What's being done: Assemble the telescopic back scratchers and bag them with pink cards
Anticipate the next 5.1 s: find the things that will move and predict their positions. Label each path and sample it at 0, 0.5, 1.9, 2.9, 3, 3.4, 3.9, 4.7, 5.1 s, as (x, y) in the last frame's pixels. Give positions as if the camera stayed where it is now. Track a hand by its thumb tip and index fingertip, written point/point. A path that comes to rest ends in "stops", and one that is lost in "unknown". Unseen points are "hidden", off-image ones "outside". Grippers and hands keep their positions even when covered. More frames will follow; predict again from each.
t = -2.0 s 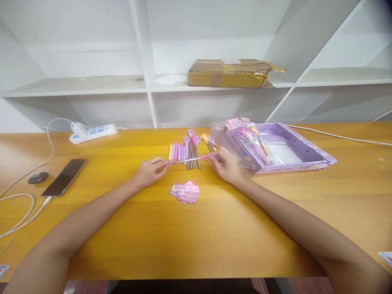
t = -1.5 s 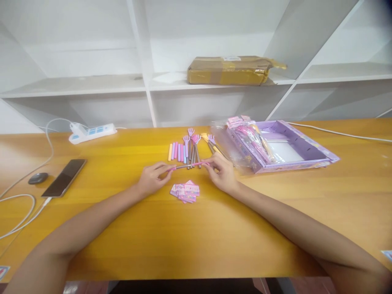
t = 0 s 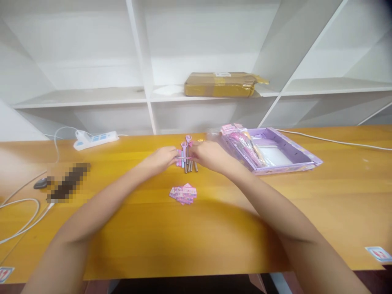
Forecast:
pink telescopic back scratcher: (183, 158) (180, 137) (193, 113) (188, 122) (184, 125) (184, 132) (181, 134) (182, 134) (187, 110)
left hand: (178, 159)/(179, 161) (168, 137)/(169, 138) (115, 120)/(116, 122) (157, 129)/(162, 128) (160, 131)/(166, 130) (164, 136)/(167, 137) (159, 139)/(160, 143) (156, 139)/(159, 143) (119, 115)/(120, 124)
right hand: (190, 157)/(193, 158) (199, 134)/(200, 137) (277, 112)/(272, 111) (224, 116)/(215, 118) (217, 120)/(205, 123) (203, 130)/(201, 132) (198, 135)/(196, 136) (199, 132)/(199, 134) (255, 105)/(253, 110)

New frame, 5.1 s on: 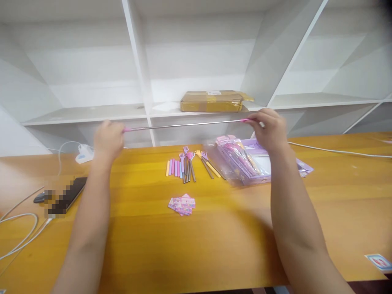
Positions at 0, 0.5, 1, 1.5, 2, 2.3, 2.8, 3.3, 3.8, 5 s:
pink telescopic back scratcher: (184, 125) (196, 123) (194, 123) (189, 124) (191, 123) (186, 124) (180, 133) (172, 147) (171, 149) (180, 129)
left hand: (123, 131)/(123, 138) (117, 132)/(117, 137) (115, 134)/(120, 138) (111, 135)/(114, 139) (113, 136)/(115, 138) (114, 134)/(115, 138) (141, 141)/(142, 147) (158, 152)/(159, 154) (153, 151)/(154, 157) (116, 136)/(119, 142)
right hand: (243, 120)/(242, 124) (281, 117)/(279, 118) (283, 115)/(273, 117) (276, 114)/(265, 114) (281, 115)/(269, 113) (262, 116)/(253, 116) (222, 129)/(213, 127) (194, 154)/(181, 146) (192, 152)/(189, 152) (239, 124)/(236, 125)

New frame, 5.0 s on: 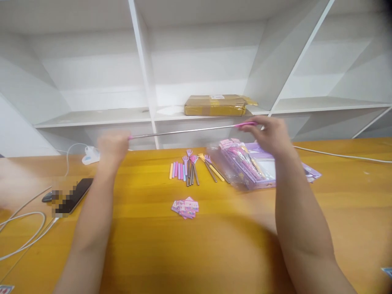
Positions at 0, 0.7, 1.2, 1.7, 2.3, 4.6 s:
pink telescopic back scratcher: (184, 131) (194, 131) (197, 131) (199, 129) (175, 159) (169, 157)
left hand: (122, 138)/(125, 144) (118, 140)/(121, 144) (127, 140)/(128, 145) (124, 140)/(125, 146) (165, 161)/(165, 165) (165, 161)/(167, 160)
right hand: (243, 127)/(240, 128) (269, 126)/(266, 123) (277, 126)/(269, 124) unknown

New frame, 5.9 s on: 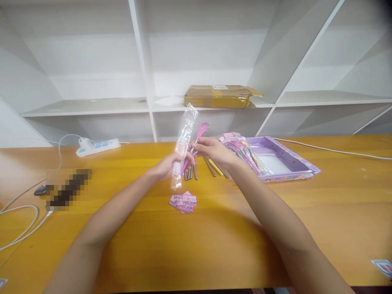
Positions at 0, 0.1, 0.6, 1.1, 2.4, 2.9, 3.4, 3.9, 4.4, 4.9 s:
pink telescopic back scratcher: (194, 147) (197, 143) (204, 151) (208, 144) (204, 143) (193, 146) (174, 145) (169, 142) (171, 146) (172, 143)
clear plastic bag: (183, 145) (180, 149) (152, 128) (145, 123) (144, 129) (134, 125) (138, 130) (145, 131) (161, 145) (170, 141)
left hand: (185, 160)/(193, 165) (185, 153)/(191, 161) (172, 138)/(188, 140) (175, 136)/(172, 141) (176, 137)/(176, 139) (176, 137)/(175, 139) (186, 147)/(185, 148) (180, 141)/(181, 144) (198, 159)/(197, 160) (184, 142)/(184, 153)
right hand: (190, 144)/(191, 149) (194, 139)/(194, 143) (183, 156)/(186, 158) (201, 137)/(202, 150) (199, 145)/(197, 146) (196, 156)/(205, 158) (193, 154)/(191, 159) (200, 157)/(203, 160) (196, 158)/(195, 160) (192, 166)/(196, 161)

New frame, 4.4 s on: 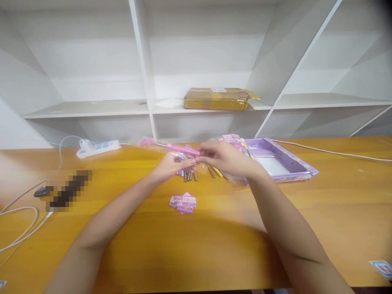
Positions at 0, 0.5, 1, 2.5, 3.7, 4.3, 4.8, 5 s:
pink telescopic back scratcher: (170, 147) (172, 144) (174, 143) (181, 163) (173, 203) (174, 204) (175, 207) (174, 208)
clear plastic bag: (160, 146) (170, 142) (173, 142) (179, 162) (173, 199) (173, 202) (175, 204) (174, 205)
pink label card: hidden hidden hidden hidden (189, 200) (189, 161) (182, 150) (181, 152)
left hand: (197, 160)/(196, 161) (184, 144)/(183, 154) (191, 151)/(190, 156) (181, 144)/(177, 150) (180, 150)/(172, 159) (180, 150)/(177, 160) (180, 148)/(181, 160) (179, 146)/(180, 158)
right hand: (195, 159)/(195, 161) (191, 167)/(196, 163) (191, 161)/(193, 163) (193, 199)/(198, 198) (190, 214)/(195, 199) (193, 160)/(195, 158) (187, 152)/(191, 151) (187, 152)/(190, 152)

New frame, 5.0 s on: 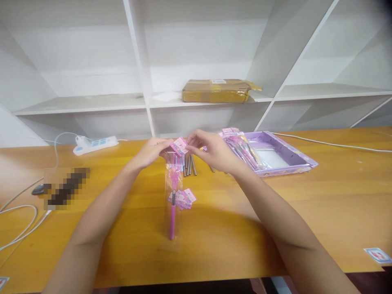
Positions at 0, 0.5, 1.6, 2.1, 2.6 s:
pink telescopic back scratcher: (173, 203) (174, 209) (175, 199) (176, 197) (173, 191)
clear plastic bag: (173, 201) (174, 205) (175, 194) (176, 193) (173, 186)
pink label card: (179, 147) (177, 157) (177, 154) (175, 152) (171, 149)
left hand: (177, 141)/(178, 154) (177, 143)/(176, 157) (179, 163)/(183, 156) (180, 158)/(179, 157) (173, 152)/(176, 151)
right hand: (185, 147)/(188, 147) (184, 154)/(179, 155) (185, 150)/(187, 152) (182, 155)/(185, 159) (177, 181)/(185, 184)

